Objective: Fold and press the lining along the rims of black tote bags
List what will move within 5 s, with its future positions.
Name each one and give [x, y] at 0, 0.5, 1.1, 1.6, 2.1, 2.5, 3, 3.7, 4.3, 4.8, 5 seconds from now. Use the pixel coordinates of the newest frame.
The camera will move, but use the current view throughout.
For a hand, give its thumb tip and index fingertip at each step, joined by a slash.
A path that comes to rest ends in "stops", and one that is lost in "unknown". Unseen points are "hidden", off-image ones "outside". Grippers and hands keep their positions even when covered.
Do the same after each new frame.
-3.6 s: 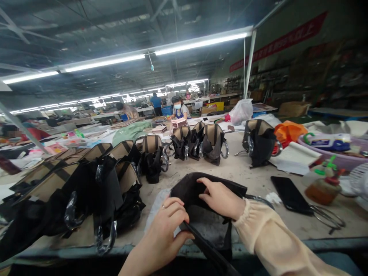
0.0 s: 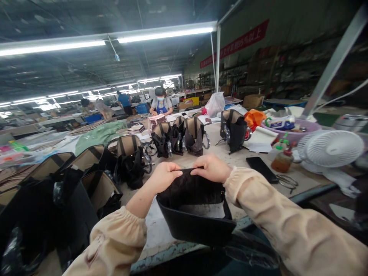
black tote bag: [194, 207] [193, 206] [192, 205] [190, 206] [190, 205] [191, 205] [190, 203] [192, 203] [192, 201] stops

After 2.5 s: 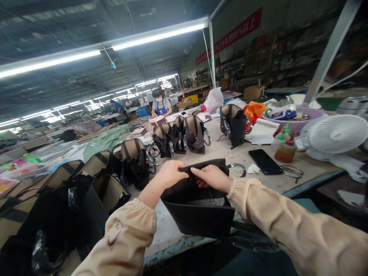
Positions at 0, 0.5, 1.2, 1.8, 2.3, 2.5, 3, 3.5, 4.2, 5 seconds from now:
left hand: [187, 175]/[182, 175] [190, 176]/[181, 177] [188, 167]/[186, 172] [188, 167]/[188, 171] [187, 173]/[187, 171] [186, 171]/[186, 166] [182, 170]/[182, 173] [184, 171]/[185, 174] [185, 168]/[185, 173] [182, 167]/[184, 172]
right hand: [190, 169]/[194, 181] [192, 170]/[196, 181] [195, 175]/[195, 180] [204, 163]/[202, 160] [206, 161]/[203, 154] [208, 162]/[203, 156] [205, 166]/[199, 164] [197, 170]/[191, 169] [197, 172]/[191, 173] [198, 176]/[195, 178]

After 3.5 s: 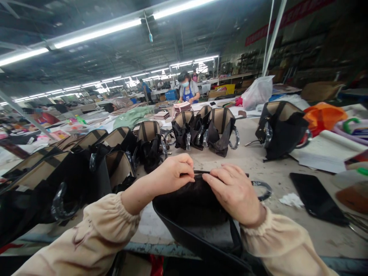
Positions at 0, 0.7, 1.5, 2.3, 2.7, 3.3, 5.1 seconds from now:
amber glue bottle with red nozzle: [355, 198] [355, 198] [355, 198] [355, 198] [355, 198] [355, 198] [363, 192]
left hand: [193, 177]/[195, 181] [196, 173]/[195, 179] [193, 170]/[193, 176] [182, 184]/[187, 184] [175, 181]/[185, 180] [182, 182]/[184, 193] unknown
right hand: [212, 181]/[203, 177] [210, 184]/[202, 182] [210, 189]/[205, 190] [220, 182]/[211, 176] [220, 177]/[214, 172] [221, 184]/[219, 188] outside

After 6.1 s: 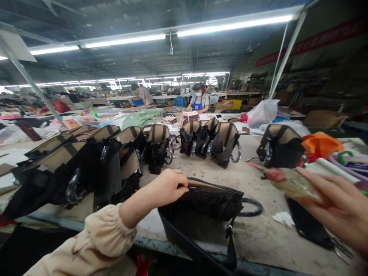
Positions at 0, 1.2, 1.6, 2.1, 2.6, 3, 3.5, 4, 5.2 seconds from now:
black tote bag: [198, 221] [193, 225] stops
amber glue bottle with red nozzle: [292, 182] [193, 193] [201, 195] [201, 192] [200, 192] [222, 195] [200, 192] [204, 192] [234, 194]
left hand: [187, 190]/[186, 191] [186, 188]/[184, 190] [186, 189]/[184, 190] [185, 188]/[183, 188] [182, 187]/[184, 181] [184, 187]/[185, 178] [183, 188]/[186, 176] [183, 188]/[186, 176] [186, 187]/[185, 190]
right hand: [294, 196]/[290, 171] [230, 193]/[207, 186] [236, 197]/[214, 189] [231, 198]/[212, 188] [228, 197]/[210, 188] [251, 199]/[226, 190] [226, 195]/[211, 188] [230, 197]/[213, 188] [266, 197]/[234, 188]

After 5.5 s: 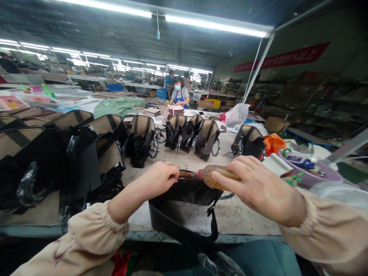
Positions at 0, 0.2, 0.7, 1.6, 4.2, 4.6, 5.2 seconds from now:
black tote bag: [184, 210] [184, 211] [183, 208] [184, 209] hidden [185, 198] [186, 204]
amber glue bottle with red nozzle: [218, 176] [222, 177] hidden hidden [308, 193] [294, 195] [294, 195]
crumpled white tissue: [247, 199] [247, 199] [247, 199] [247, 199] [247, 199] [247, 199] [247, 190]
right hand: [231, 180]/[212, 176] [234, 180]/[216, 176] [249, 181]/[230, 176] [250, 183]/[229, 178] [278, 192]/[287, 194] unknown

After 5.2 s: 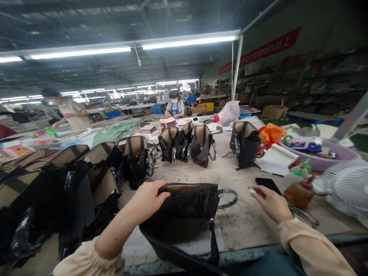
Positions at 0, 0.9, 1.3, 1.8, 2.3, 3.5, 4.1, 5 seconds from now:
crumpled white tissue: [252, 191] [197, 184] [202, 179] [206, 172] hidden hidden hidden hidden
right hand: [252, 192]/[252, 189] [202, 181]/[198, 187] [208, 176]/[202, 181] [212, 175]/[210, 181] [226, 175]/[225, 181] [207, 179]/[201, 180] [206, 181]/[198, 183] [204, 190]/[202, 186]

